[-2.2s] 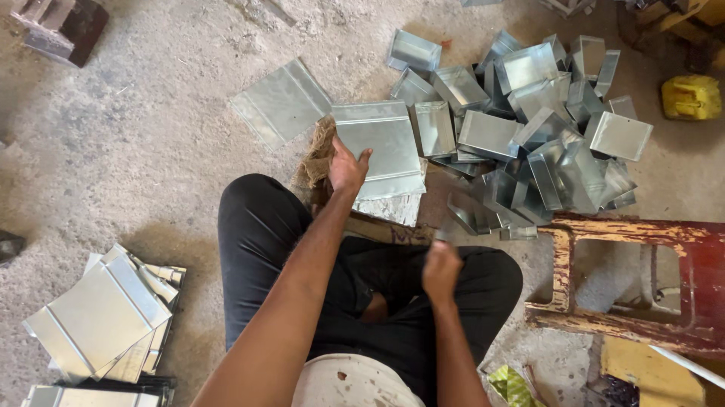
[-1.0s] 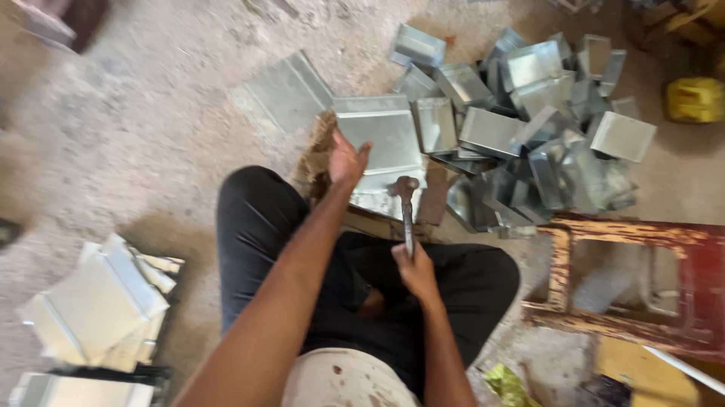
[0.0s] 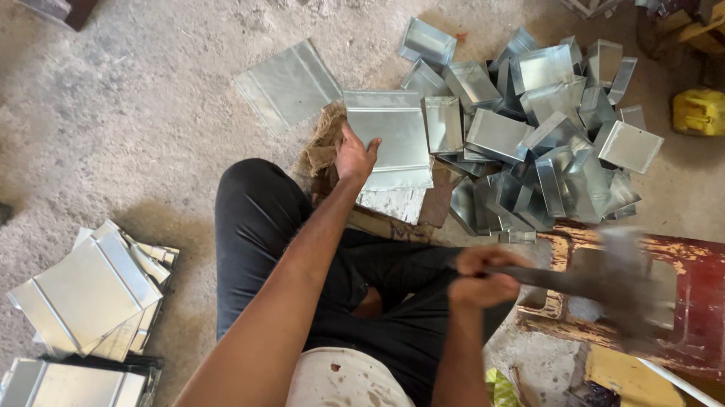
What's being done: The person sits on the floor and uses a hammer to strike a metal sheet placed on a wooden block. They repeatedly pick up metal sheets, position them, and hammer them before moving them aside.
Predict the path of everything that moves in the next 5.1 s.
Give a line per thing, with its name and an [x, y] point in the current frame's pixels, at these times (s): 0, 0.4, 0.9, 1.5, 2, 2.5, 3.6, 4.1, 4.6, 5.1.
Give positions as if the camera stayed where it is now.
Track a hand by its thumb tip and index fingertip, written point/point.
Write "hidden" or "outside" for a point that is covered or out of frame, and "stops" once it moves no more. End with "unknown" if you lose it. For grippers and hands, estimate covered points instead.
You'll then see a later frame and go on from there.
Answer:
hammer: [578, 285] [493, 196] [433, 200] [415, 201] [456, 231] [597, 338] [483, 197] [418, 198] [400, 212] [398, 209]
left hand: [380, 141]/[344, 122] [383, 141]/[348, 122] [380, 139]/[347, 121] [380, 137]/[347, 121] [380, 139]/[346, 123] [373, 135]/[349, 124] [364, 127]/[351, 122] stops
right hand: [497, 281]/[484, 262] [482, 248]/[462, 253] [433, 241]/[422, 251] [418, 238]/[409, 247] [445, 257]/[434, 258] [548, 322]/[525, 291] [469, 260]/[446, 257] [416, 243]/[409, 254] [402, 252]/[398, 254] [402, 252]/[395, 257]

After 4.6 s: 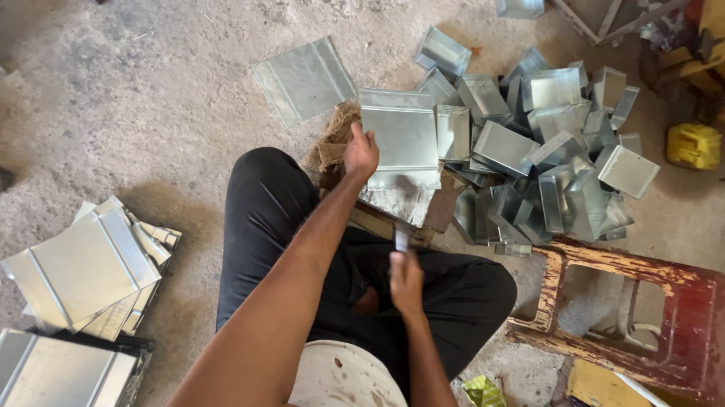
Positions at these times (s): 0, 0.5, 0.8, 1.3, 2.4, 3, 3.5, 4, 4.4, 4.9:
hammer: [403, 215] [401, 212] [450, 205] [444, 205] [438, 220] [439, 223] [436, 223] [444, 223] [447, 236] [437, 226]
ridged metal sheet: [399, 139] [396, 141] [397, 140] [397, 142] [357, 150] [405, 107] [380, 174] [380, 172] [383, 181] [378, 184]
left hand: [371, 132]/[360, 127] [368, 133]/[358, 128] [368, 133]/[358, 128] [368, 137]/[354, 129] [330, 155]/[312, 142] [376, 142]/[383, 120] [364, 214]/[384, 199] [350, 174]/[340, 133] [351, 179]/[363, 162] [359, 179]/[352, 141]
right hand: [404, 253]/[398, 255] [403, 253]/[395, 259] [434, 256]/[421, 264] [425, 247]/[416, 256] [428, 239]/[412, 245] [425, 243]/[410, 249] [425, 247]/[408, 250] [428, 247]/[417, 250] [428, 245]/[422, 245] [425, 238]/[444, 227]

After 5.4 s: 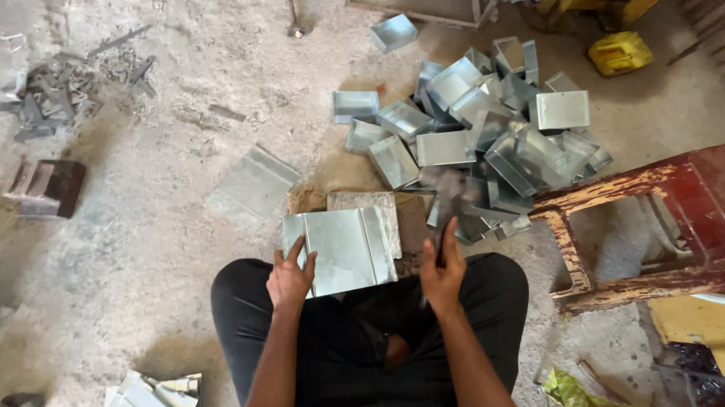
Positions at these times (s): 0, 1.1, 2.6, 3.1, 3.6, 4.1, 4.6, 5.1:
hammer: [445, 211] [392, 216] [401, 234] [384, 237] [407, 222] [437, 217] [430, 226] [393, 243]
ridged metal sheet: [339, 251] [332, 248] [327, 240] [318, 234] [317, 232] [317, 230] [316, 230] [311, 227]
left hand: [315, 255]/[302, 236] [311, 252]/[297, 234] [302, 244]/[289, 230] [296, 240]/[283, 225] [296, 239]/[281, 224] stops
right hand: [427, 246]/[449, 222] [399, 242]/[401, 215] [395, 257]/[406, 234] [396, 252]/[404, 233] [410, 253]/[418, 234] [426, 256]/[438, 238] [417, 256]/[429, 239] [402, 270]/[405, 250]

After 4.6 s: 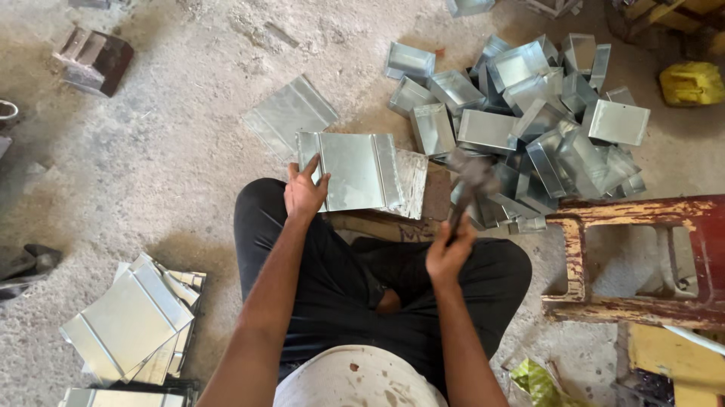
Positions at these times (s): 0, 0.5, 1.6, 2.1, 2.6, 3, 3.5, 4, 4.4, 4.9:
hammer: [464, 198] [420, 205] [421, 218] [431, 209] [423, 236] [605, 290] [438, 187] [400, 211] [623, 301] [491, 177]
left hand: [328, 177]/[316, 154] [325, 175]/[314, 153] [330, 167]/[301, 144] [341, 169]/[303, 154] stops
right hand: [443, 223]/[459, 211] [422, 232]/[430, 215] [422, 255]/[413, 272] [433, 249]/[420, 260] [421, 256]/[424, 268] [538, 288]/[505, 268] [450, 244]/[430, 256] [421, 251]/[414, 259] [565, 297]/[528, 270] [481, 240]/[454, 245]

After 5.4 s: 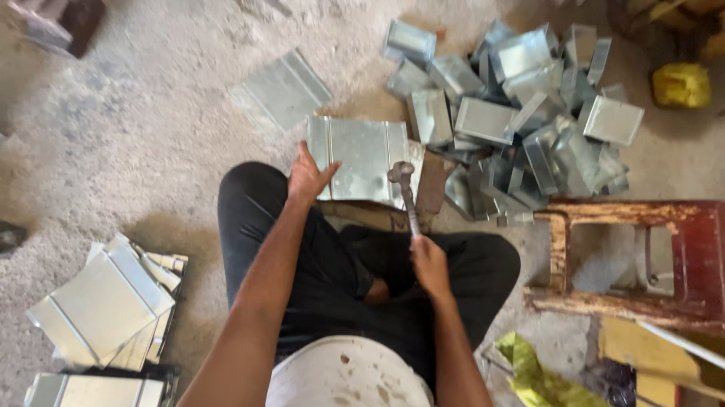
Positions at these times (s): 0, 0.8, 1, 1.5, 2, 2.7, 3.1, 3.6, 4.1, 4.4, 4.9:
hammer: [407, 197] [455, 175] [641, 287] [437, 174] [426, 200] [412, 201] [634, 275] [484, 164] [409, 196] [608, 206] [433, 179]
ridged metal sheet: [358, 161] [363, 160] [362, 163] [361, 162] [361, 168] [363, 170] [362, 174] [362, 176] [363, 177] stops
left hand: [340, 164]/[302, 141] [343, 166]/[305, 142] [342, 169]/[305, 146] [341, 169]/[304, 147] [343, 174]/[305, 152] [344, 176]/[310, 162] [343, 179]/[309, 164] [344, 180]/[307, 165] [343, 180]/[306, 166] [343, 182]/[308, 171] [341, 183]/[303, 167]
right hand: [425, 236]/[417, 248] [460, 232]/[442, 242] [588, 298]/[553, 262] [445, 228]/[429, 241] [414, 235]/[417, 241] [429, 236]/[422, 244] [576, 284]/[545, 252] [478, 226]/[462, 242] [420, 228]/[413, 239] [546, 249]/[518, 245] [436, 229]/[424, 245]

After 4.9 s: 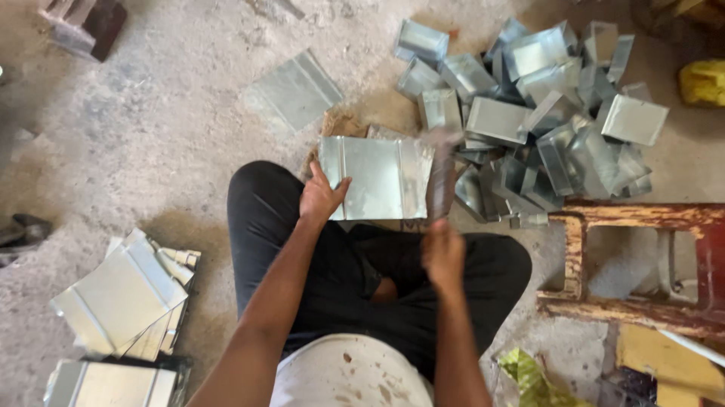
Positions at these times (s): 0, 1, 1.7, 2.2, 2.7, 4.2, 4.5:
hammer: [441, 173] [639, 306] [631, 319] [592, 169] [426, 182] [501, 144] [615, 272]
right hand: [443, 224]/[431, 241] [566, 287]/[540, 255] [557, 291]/[529, 256] [529, 237]/[502, 238] [428, 219]/[423, 233] [484, 207]/[465, 221] [507, 247]/[492, 231]

